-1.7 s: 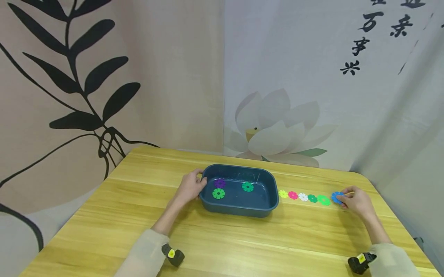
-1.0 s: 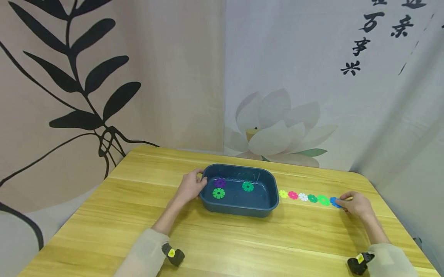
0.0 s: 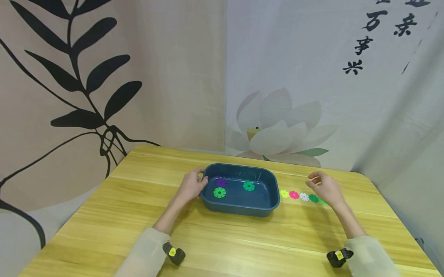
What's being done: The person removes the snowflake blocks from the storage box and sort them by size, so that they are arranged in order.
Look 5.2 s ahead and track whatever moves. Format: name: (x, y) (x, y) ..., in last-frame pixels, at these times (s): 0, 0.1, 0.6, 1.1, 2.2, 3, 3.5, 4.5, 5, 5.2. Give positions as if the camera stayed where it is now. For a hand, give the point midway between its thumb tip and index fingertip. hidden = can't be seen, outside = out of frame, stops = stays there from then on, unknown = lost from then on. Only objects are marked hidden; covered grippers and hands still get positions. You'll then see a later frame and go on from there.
large dark green snowflake block: (249, 185) (249, 185) (249, 185) (249, 185) (248, 188) (258, 175) (279, 172) (330, 186) (350, 198) (354, 201)
right hand: (303, 180) (297, 179) (271, 175) (254, 175) (244, 188) (253, 174) (274, 170) (326, 183) (349, 194) (352, 198)

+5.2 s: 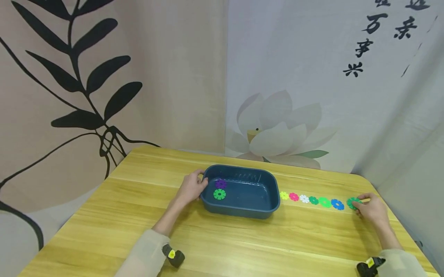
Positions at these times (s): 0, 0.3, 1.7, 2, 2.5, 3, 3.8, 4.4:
large light green snowflake block: (219, 194) (219, 194) (219, 194) (219, 194) (219, 194) (219, 194) (223, 194) (235, 189)
right hand: (352, 200) (352, 201) (318, 181) (295, 174) (255, 175) (224, 188) (217, 194) (230, 188)

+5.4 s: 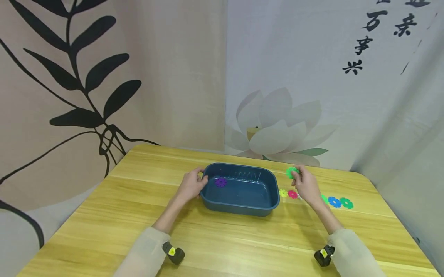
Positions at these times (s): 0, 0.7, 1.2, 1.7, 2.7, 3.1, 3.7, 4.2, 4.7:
large light green snowflake block: (292, 172) (353, 190) (360, 203) stops
purple snowflake block: (221, 182) (221, 182) (221, 182) (221, 182) (221, 182) (221, 182) (221, 183) (225, 186) (235, 179)
right hand: (288, 171) (353, 187) (360, 199) unknown

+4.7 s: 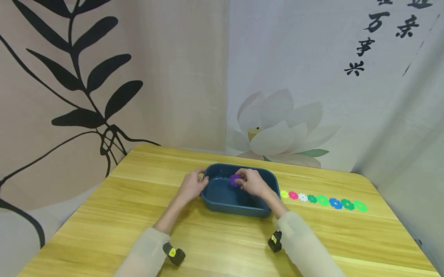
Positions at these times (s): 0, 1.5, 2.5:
purple snowflake block: (235, 180) (349, 188) (376, 206)
right hand: (231, 180) (345, 185) (376, 205)

